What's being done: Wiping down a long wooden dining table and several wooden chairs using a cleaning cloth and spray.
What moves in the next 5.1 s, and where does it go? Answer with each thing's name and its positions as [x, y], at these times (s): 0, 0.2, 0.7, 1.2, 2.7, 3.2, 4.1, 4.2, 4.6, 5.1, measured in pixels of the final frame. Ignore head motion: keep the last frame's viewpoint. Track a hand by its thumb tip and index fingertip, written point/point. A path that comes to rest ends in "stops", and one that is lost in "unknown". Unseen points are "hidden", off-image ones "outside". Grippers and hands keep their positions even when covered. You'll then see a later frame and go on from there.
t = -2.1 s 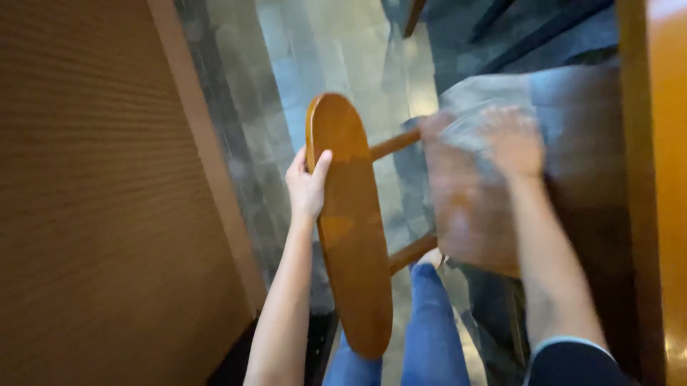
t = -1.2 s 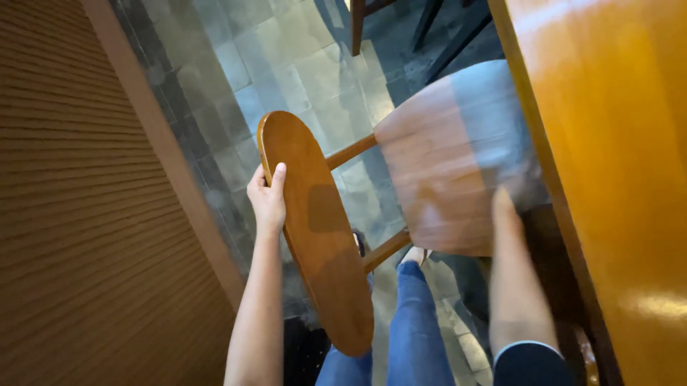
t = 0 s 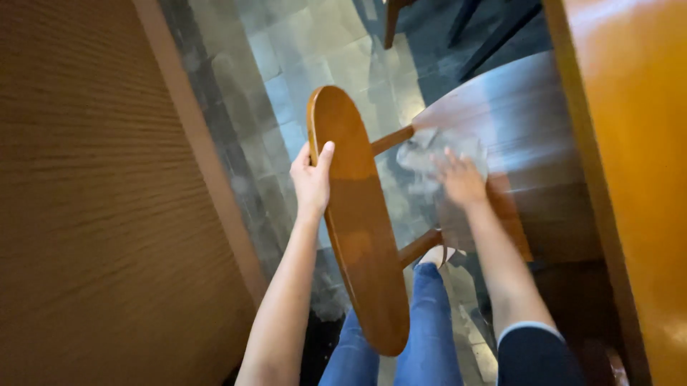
grey cleaning cloth: [438, 159] [470, 86] [447, 196] [585, 169] [615, 69] [626, 57] [629, 78] [610, 97] [612, 86] [600, 84]
wooden chair with oval backrest: [395, 212] [399, 206] [430, 209] [441, 207] [498, 181] [504, 200] stops
left hand: [329, 144]/[327, 146] [330, 146]/[329, 147] [363, 142]/[359, 140] [379, 129]/[370, 138] [450, 93]/[438, 93] [452, 98]/[439, 94] [457, 95]/[445, 87] [457, 94]/[444, 87] [460, 91]/[446, 83] [460, 87]/[445, 79]
right hand: [444, 179]/[432, 165] [485, 116]/[488, 102] [454, 213]/[451, 199] [566, 205]/[572, 174] [568, 91]/[591, 65] [580, 75]/[600, 60] [586, 93]/[607, 81] [579, 120]/[595, 103] [589, 109]/[624, 80] [574, 118]/[587, 105]

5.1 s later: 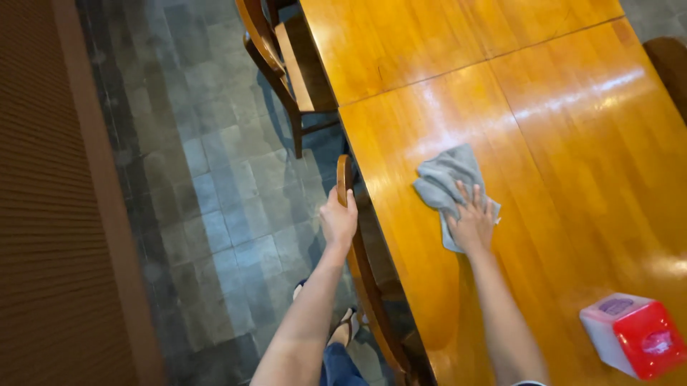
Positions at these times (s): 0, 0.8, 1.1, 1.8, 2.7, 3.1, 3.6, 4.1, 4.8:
left hand: [349, 190]/[340, 184] [367, 206]/[346, 174] [349, 209]/[349, 189] [346, 205]/[351, 195] stops

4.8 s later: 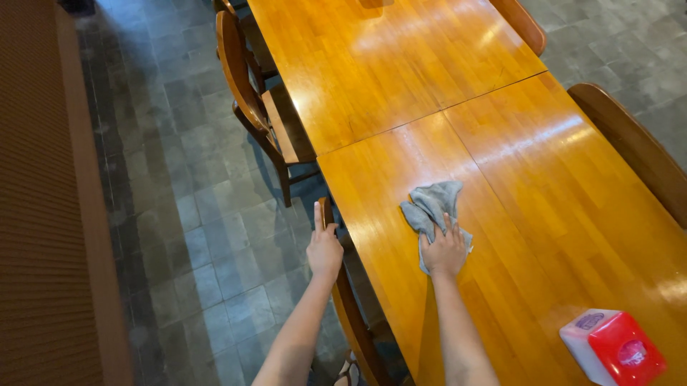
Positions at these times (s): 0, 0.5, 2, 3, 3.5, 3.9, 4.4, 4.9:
grey cleaning cloth: [436, 217] [437, 217] [411, 219] outside [457, 244] [449, 262] [403, 191] [505, 175]
left hand: [332, 238]/[337, 229] [332, 239]/[337, 228] [326, 231]/[332, 225] [324, 234]/[329, 228] [360, 247]/[360, 226] [299, 216]/[302, 203] [271, 168]/[260, 151] [260, 136]/[235, 112]
right hand: [423, 234]/[435, 221] [414, 235]/[425, 222] [416, 241]/[420, 227] outside/[529, 364] [432, 239]/[445, 235] [437, 287]/[444, 275] [381, 202]/[394, 195] [475, 178]/[491, 177]

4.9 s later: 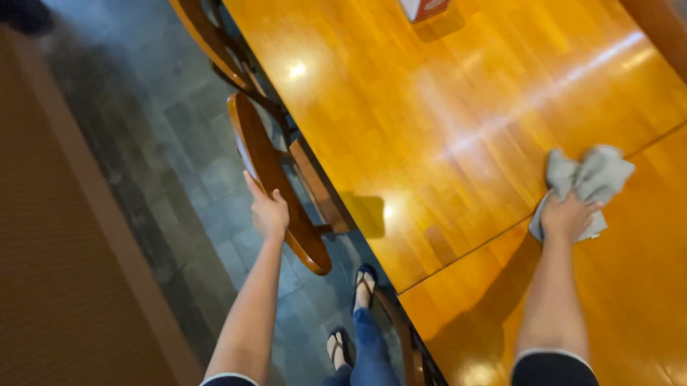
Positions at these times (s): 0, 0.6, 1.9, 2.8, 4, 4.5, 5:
grey cleaning cloth: [582, 188] [447, 157] [542, 216] [619, 200] [342, 97] [383, 55] [392, 36]
left hand: [278, 195]/[241, 176] [286, 201]/[252, 181] [293, 178]/[276, 153] [282, 173]/[267, 150] [273, 188]/[258, 164] stops
right hand: [541, 194]/[561, 189] [451, 191]/[452, 177] [509, 202]/[530, 197] [590, 204]/[612, 196] [333, 124]/[335, 106] [350, 83]/[361, 71] [381, 60]/[396, 42]

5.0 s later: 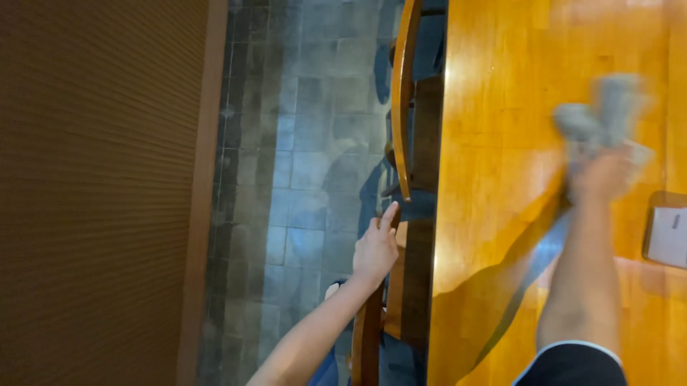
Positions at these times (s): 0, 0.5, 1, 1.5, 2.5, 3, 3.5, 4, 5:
grey cleaning cloth: [603, 127] [476, 162] outside [492, 249] [506, 317] [443, 274] [514, 267] [492, 329] [519, 314]
wooden chair with oval backrest: [378, 306] [378, 306] [378, 306] [378, 306] [376, 290] [361, 302] [353, 296] [352, 297] [345, 298]
left hand: [394, 232]/[393, 202] [395, 235]/[393, 204] [408, 233]/[392, 206] [411, 276]/[383, 245] [344, 317]/[334, 277] [299, 337]/[291, 296] [295, 332]/[293, 294] [289, 329]/[285, 292] [284, 331]/[281, 297]
right hand: [571, 146]/[603, 135] [473, 189]/[486, 159] outside [467, 276]/[491, 250] [485, 345]/[508, 313] [440, 293]/[436, 274] [492, 301]/[498, 271] [474, 346]/[478, 323] [501, 331]/[521, 319]

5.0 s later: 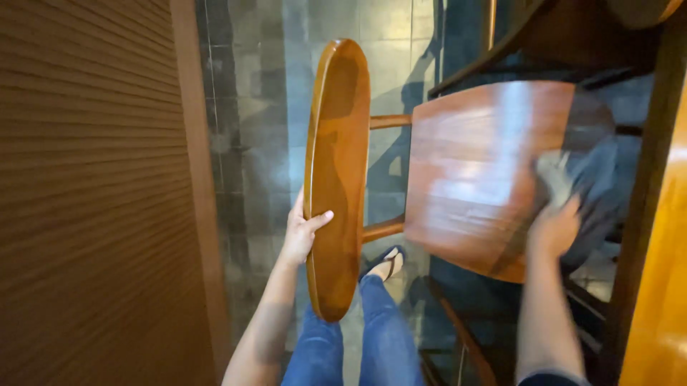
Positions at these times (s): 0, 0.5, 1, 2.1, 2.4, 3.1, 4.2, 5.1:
grey cleaning cloth: [574, 182] [539, 173] [385, 110] [436, 50] [444, 50] [471, 180] [508, 91] [567, 103]
wooden chair with oval backrest: [381, 180] [390, 188] [411, 243] [458, 139] [458, 87] [461, 99] [443, 209] [443, 209]
left hand: [332, 215]/[317, 179] [337, 215]/[324, 179] [342, 221]/[350, 203] [444, 149]/[421, 124] [456, 105]/[453, 90] [337, 151]/[322, 117] [428, 182]/[416, 147] [460, 107]/[436, 57]
right hand: [551, 200]/[575, 187] [535, 199]/[544, 171] [389, 139]/[396, 117] [419, 83]/[455, 43] [443, 84]/[472, 55] [478, 202]/[495, 180] [520, 131]/[551, 97] [523, 125]/[555, 106]

